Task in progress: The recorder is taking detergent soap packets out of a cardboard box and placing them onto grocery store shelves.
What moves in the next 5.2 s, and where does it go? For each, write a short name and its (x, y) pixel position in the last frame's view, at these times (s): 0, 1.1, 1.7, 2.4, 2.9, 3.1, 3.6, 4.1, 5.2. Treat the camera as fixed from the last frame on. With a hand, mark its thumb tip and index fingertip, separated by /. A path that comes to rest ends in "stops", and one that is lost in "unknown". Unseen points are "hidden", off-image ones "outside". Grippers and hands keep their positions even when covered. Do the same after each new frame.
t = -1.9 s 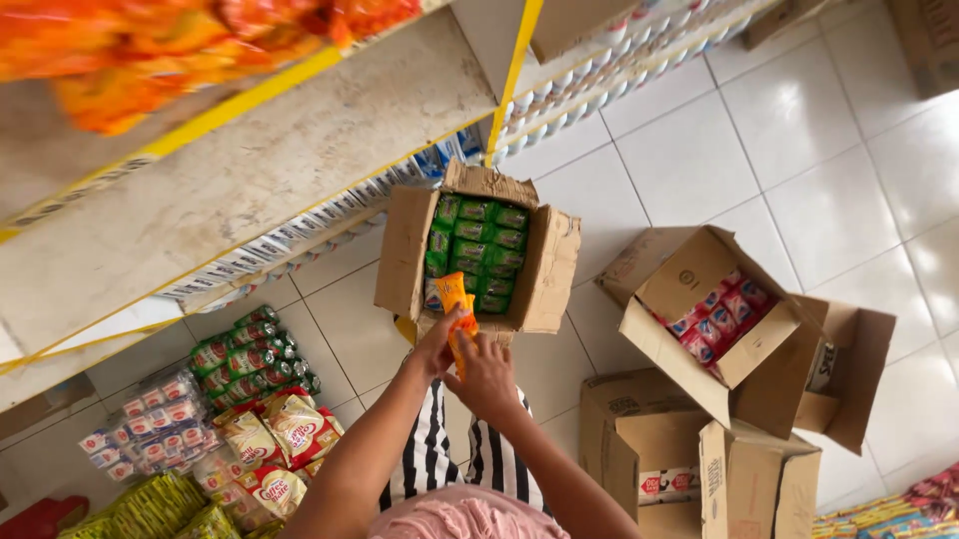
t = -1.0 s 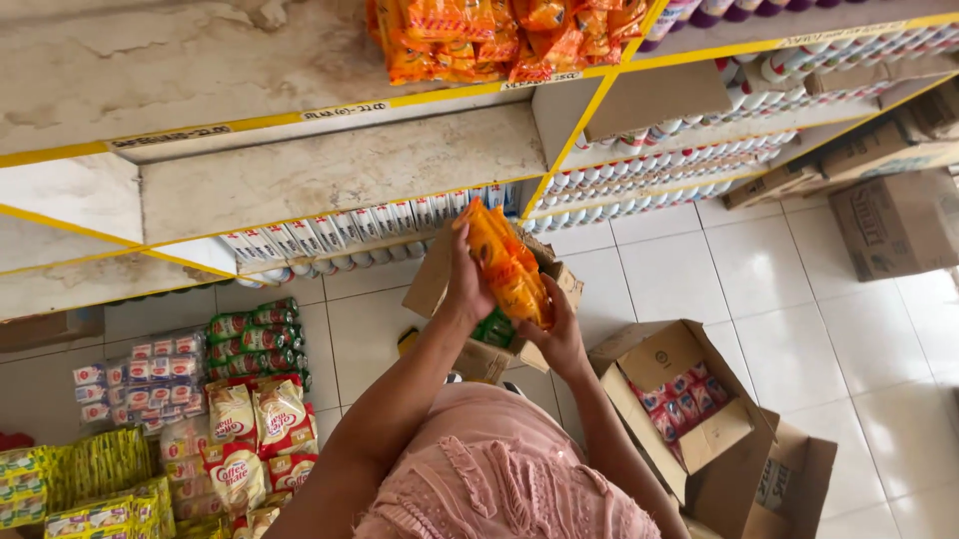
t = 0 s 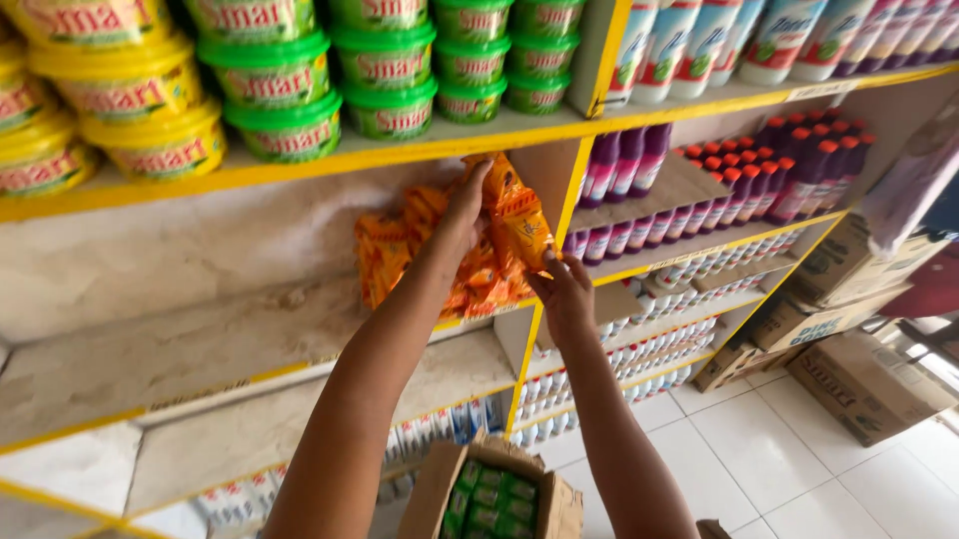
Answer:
orange soap packet strip: (514, 214) (510, 200) (508, 199) (496, 207) hidden hidden hidden hidden hidden
green detergent packet strip: outside outside outside outside outside outside outside outside (501, 514)
left hand: (487, 162)/(500, 173) (491, 164)/(483, 152) (490, 167)/(491, 159) (486, 343)/(495, 343) (490, 495)/(490, 503) (479, 522)/(479, 531) (481, 530)/outside (495, 499)/(487, 507) (493, 490)/(495, 504)
right hand: (554, 255)/(555, 251) (486, 232)/(505, 200) (488, 239)/(507, 197) (527, 363)/(538, 346) (544, 506)/(533, 509) (533, 530)/(527, 538) (529, 529)/(523, 533) (534, 520)/(531, 524) (531, 499)/(530, 501)

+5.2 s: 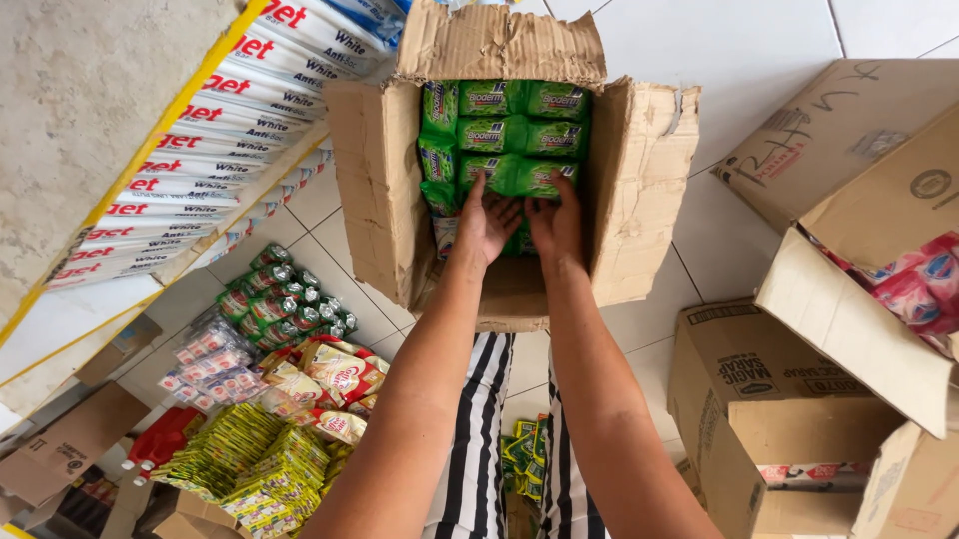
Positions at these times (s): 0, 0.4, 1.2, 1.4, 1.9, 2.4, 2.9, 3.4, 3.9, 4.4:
green detergent packet strip: (518, 175) (499, 229) (331, 139) (253, 17) outside outside outside outside outside outside
left hand: (480, 176)/(497, 182) (427, 218)/(463, 198) (48, 232)/(125, 167) outside outside outside outside outside (75, 94)/(184, 25) (396, 225)/(426, 219)
right hand: (558, 176)/(560, 167) (520, 268)/(543, 237) (292, 427)/(305, 331) (181, 308)/(209, 272) (56, 38)/outside outside outside outside (404, 176)/(410, 110) (493, 233)/(501, 215)

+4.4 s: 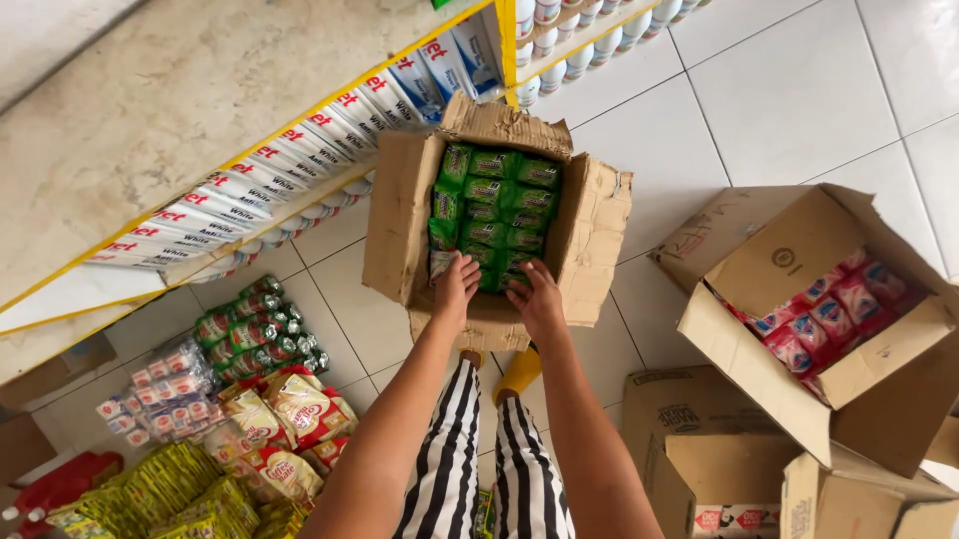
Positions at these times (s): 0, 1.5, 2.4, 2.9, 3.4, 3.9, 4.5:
green detergent packet strip: (509, 196) (522, 222) (526, 234) (518, 252) (445, 278) (351, 97) (349, 9)
left hand: (455, 255)/(471, 257) (483, 219)/(488, 216) (488, 230)/(501, 222) (474, 236)/(498, 231) (397, 252)/(414, 229) (302, 49)/outside outside
right hand: (529, 266)/(531, 257) (565, 235)/(560, 231) (559, 245)/(554, 233) (538, 271)/(545, 257) (480, 327)/(483, 304) (399, 178)/(410, 169) (381, 83)/(416, 73)

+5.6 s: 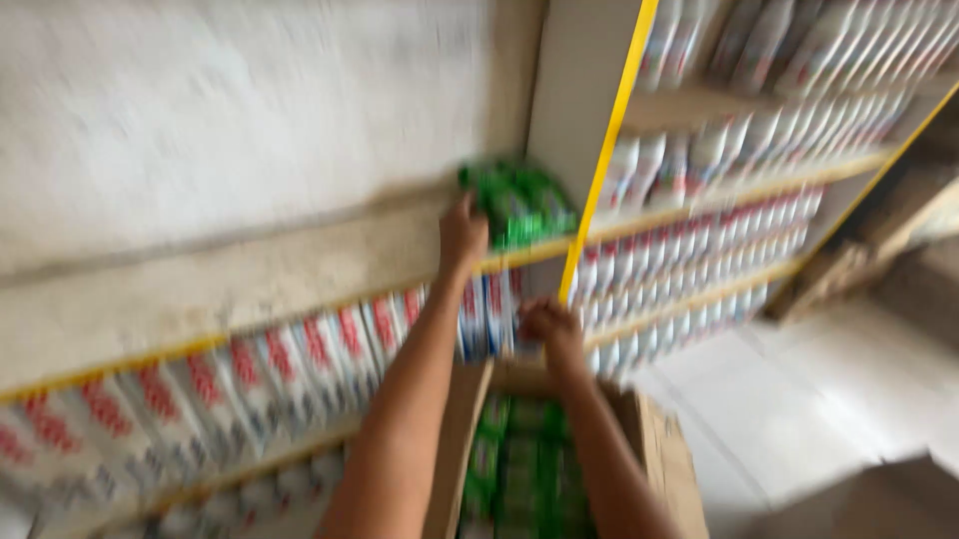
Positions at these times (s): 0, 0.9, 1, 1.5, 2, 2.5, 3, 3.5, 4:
green detergent packet strip: hidden (568, 451) (567, 452) (572, 450) (574, 433) (586, 406) (566, 366) (479, 239) (470, 207)
left hand: (476, 210)/(475, 188) (545, 437)/(552, 439) (540, 437)/(548, 440) (538, 434)/(542, 440) (530, 414)/(544, 417) (545, 369)/(542, 372) (543, 332)/(532, 320) (459, 206)/(461, 202) (461, 185)/(451, 183)
right hand: (533, 312)/(527, 310) (610, 447)/(606, 451) (613, 448)/(605, 449) (624, 452)/(603, 460) (623, 438)/(612, 435) (638, 432)/(633, 416) (606, 409)/(597, 385) (526, 272)/(519, 269) (501, 229)/(513, 233)

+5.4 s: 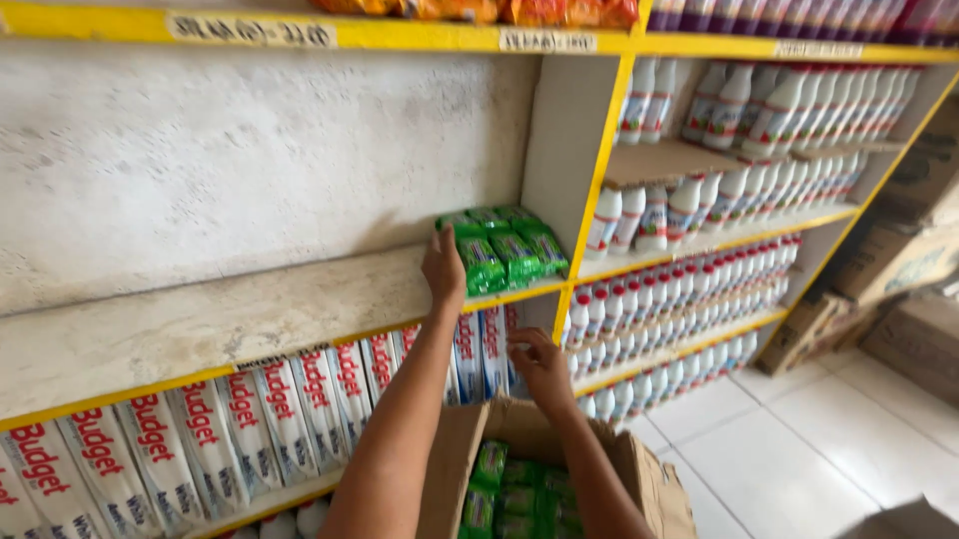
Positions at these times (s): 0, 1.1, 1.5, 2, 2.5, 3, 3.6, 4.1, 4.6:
bundle of green detergent packets: hidden (496, 514) (486, 496) (483, 491) (488, 489) (492, 482) (514, 490) (533, 479) (540, 488)
left hand: (447, 228)/(443, 224) (506, 447)/(507, 450) (505, 488)/(475, 486) (491, 491)/(480, 492) (479, 499)/(481, 509) (488, 491)/(491, 492) (496, 485)/(510, 494) (486, 469)/(475, 468) (498, 482)/(497, 486)
right hand: (512, 350)/(510, 341) (499, 521)/(500, 533) outside outside (488, 500)/(489, 506) (496, 473)/(490, 486) (530, 465)/(515, 475) (544, 459)/(529, 469) (555, 465)/(539, 469)

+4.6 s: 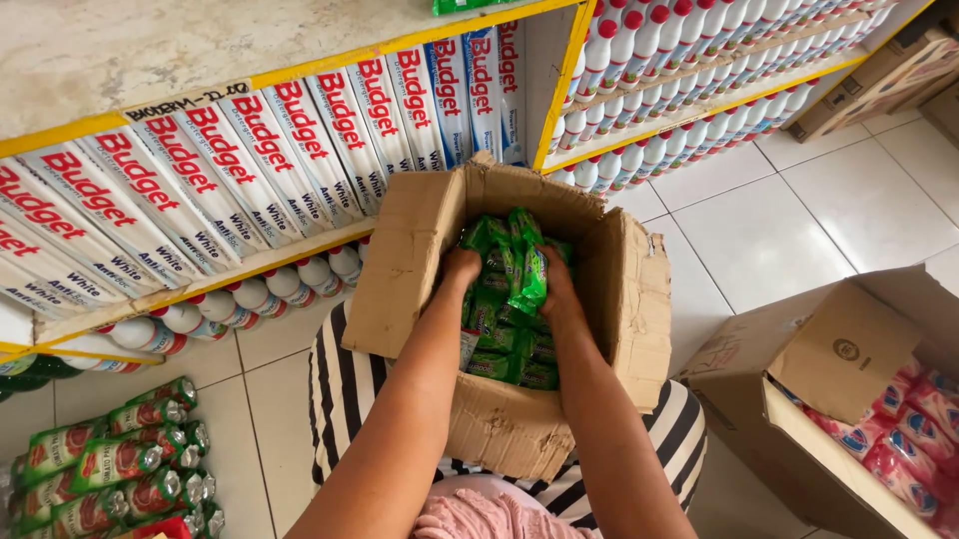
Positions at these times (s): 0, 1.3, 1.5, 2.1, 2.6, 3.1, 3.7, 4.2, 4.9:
bundle of green detergent packets: (517, 260) (525, 278) (523, 282) (532, 272) (539, 268) (512, 260) (447, 181) outside outside
left hand: (476, 248)/(475, 250) (507, 243)/(504, 257) (503, 245)/(504, 257) (501, 306)/(489, 298) (506, 262)/(514, 265) (501, 233)/(513, 231) (418, 139)/(426, 127) outside outside
right hand: (536, 243)/(518, 246) (535, 263)/(519, 273) (532, 267)/(514, 276) (543, 259)/(523, 263) (554, 258)/(532, 253) (522, 264)/(516, 230) (449, 173)/(461, 113) outside outside

